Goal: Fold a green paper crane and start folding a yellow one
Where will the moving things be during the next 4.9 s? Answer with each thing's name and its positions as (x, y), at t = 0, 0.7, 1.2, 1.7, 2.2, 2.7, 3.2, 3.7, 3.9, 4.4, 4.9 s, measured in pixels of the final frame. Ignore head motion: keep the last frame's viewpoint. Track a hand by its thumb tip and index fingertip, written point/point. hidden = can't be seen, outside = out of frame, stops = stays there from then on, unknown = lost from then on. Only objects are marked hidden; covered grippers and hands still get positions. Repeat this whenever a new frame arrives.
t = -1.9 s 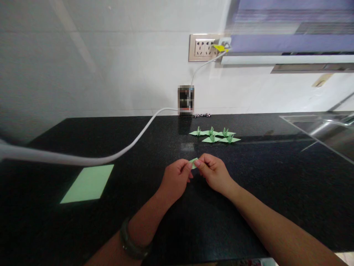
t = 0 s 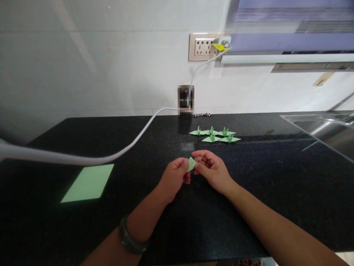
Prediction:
left hand: (190, 159)/(193, 170) (191, 163)/(193, 164) (189, 164)/(193, 164) (192, 165)/(193, 164) (192, 165)/(190, 159) (191, 164)/(192, 166) (191, 162)/(191, 170) (191, 165)/(188, 174) (191, 165)/(188, 175) (189, 161)/(188, 168) (187, 157)/(190, 168)
right hand: (194, 164)/(193, 156) (197, 165)/(194, 157) (196, 163)/(193, 159) (196, 164)/(192, 163) (197, 164)/(192, 163) (196, 163)/(190, 160) (193, 167)/(197, 174) (191, 169)/(200, 182) (192, 169)/(200, 182) (192, 168)/(195, 180) (199, 159)/(195, 163)

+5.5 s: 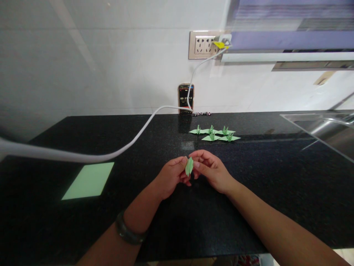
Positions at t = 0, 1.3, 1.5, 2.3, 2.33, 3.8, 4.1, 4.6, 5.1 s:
green origami paper crane: (189, 166) (188, 167) (188, 167) (193, 168) (193, 168) (193, 159) (188, 161) (193, 159) (193, 157)
left hand: (189, 159)/(191, 170) (186, 156)/(190, 163) (187, 155)/(191, 163) (192, 160)/(196, 167) (192, 159)/(196, 167) (191, 159)/(191, 162) (187, 155)/(192, 167) (194, 164)/(194, 161) (192, 163)/(194, 161)
right hand: (194, 163)/(191, 159) (195, 168)/(188, 164) (194, 168)/(188, 163) (194, 162)/(193, 166) (194, 162)/(193, 166) (198, 158)/(197, 162) (195, 166)/(191, 166) (194, 161)/(194, 162) (194, 162)/(197, 159)

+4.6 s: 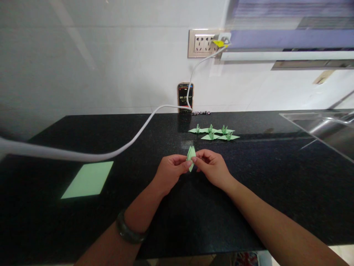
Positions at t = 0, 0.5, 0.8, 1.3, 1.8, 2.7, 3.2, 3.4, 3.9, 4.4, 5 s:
right hand: (193, 159)/(193, 160) (193, 161)/(196, 158) (194, 160)/(196, 156) (193, 161)/(196, 160) (196, 160)/(194, 159) (197, 164)/(188, 164) (195, 160)/(190, 160) (196, 163)/(188, 160) (196, 170)/(187, 169) (193, 160)/(193, 162) (193, 159)/(192, 162)

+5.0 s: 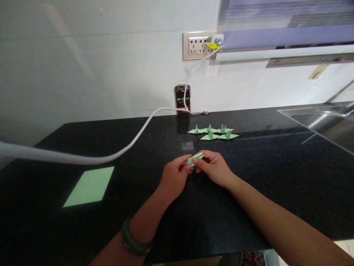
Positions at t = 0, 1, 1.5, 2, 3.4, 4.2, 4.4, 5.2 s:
left hand: (191, 164)/(192, 156) (190, 163)/(189, 165) (191, 161)/(184, 154) (192, 162)/(189, 159) (192, 163)/(191, 164) (186, 156)/(190, 158) (193, 163)/(193, 159) (190, 161)/(194, 165)

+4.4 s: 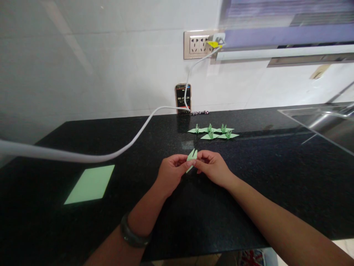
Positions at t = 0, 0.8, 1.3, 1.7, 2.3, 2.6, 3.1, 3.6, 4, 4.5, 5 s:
green origami paper crane: (191, 159) (189, 162) (190, 162) (192, 163) (190, 168) (189, 169) (188, 169) (188, 168) (187, 165) stops
left hand: (193, 162)/(193, 159) (190, 160)/(194, 164) (190, 160)/(192, 165) (194, 163)/(193, 165) (194, 165)/(196, 165) (194, 164)/(195, 166) (194, 163)/(195, 165) (194, 164)/(193, 164) stops
right hand: (192, 162)/(194, 163) (196, 159)/(195, 157) (195, 160)/(195, 156) (196, 161)/(197, 157) (198, 166)/(197, 164) (198, 167)/(195, 165) (197, 165)/(194, 163) (196, 165)/(195, 167) (197, 167)/(194, 167) (197, 168)/(193, 169) (197, 170)/(194, 171)

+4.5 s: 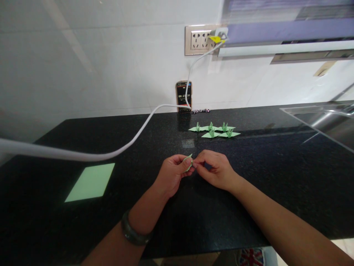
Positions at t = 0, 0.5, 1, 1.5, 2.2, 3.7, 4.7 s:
green origami paper crane: (189, 163) (188, 163) (189, 161) (194, 155) (190, 159) (194, 164) (190, 154)
left hand: (192, 159)/(192, 162) (193, 160)/(192, 164) (190, 156)/(192, 158) (189, 156)/(185, 149) (190, 160)/(192, 159) (192, 162)/(197, 172) (187, 157)/(191, 164)
right hand: (197, 167)/(194, 168) (197, 169)/(194, 170) (198, 161)/(196, 168) (200, 155)/(204, 163) (195, 159)/(193, 154) (195, 164)/(198, 170) (196, 157)/(194, 163)

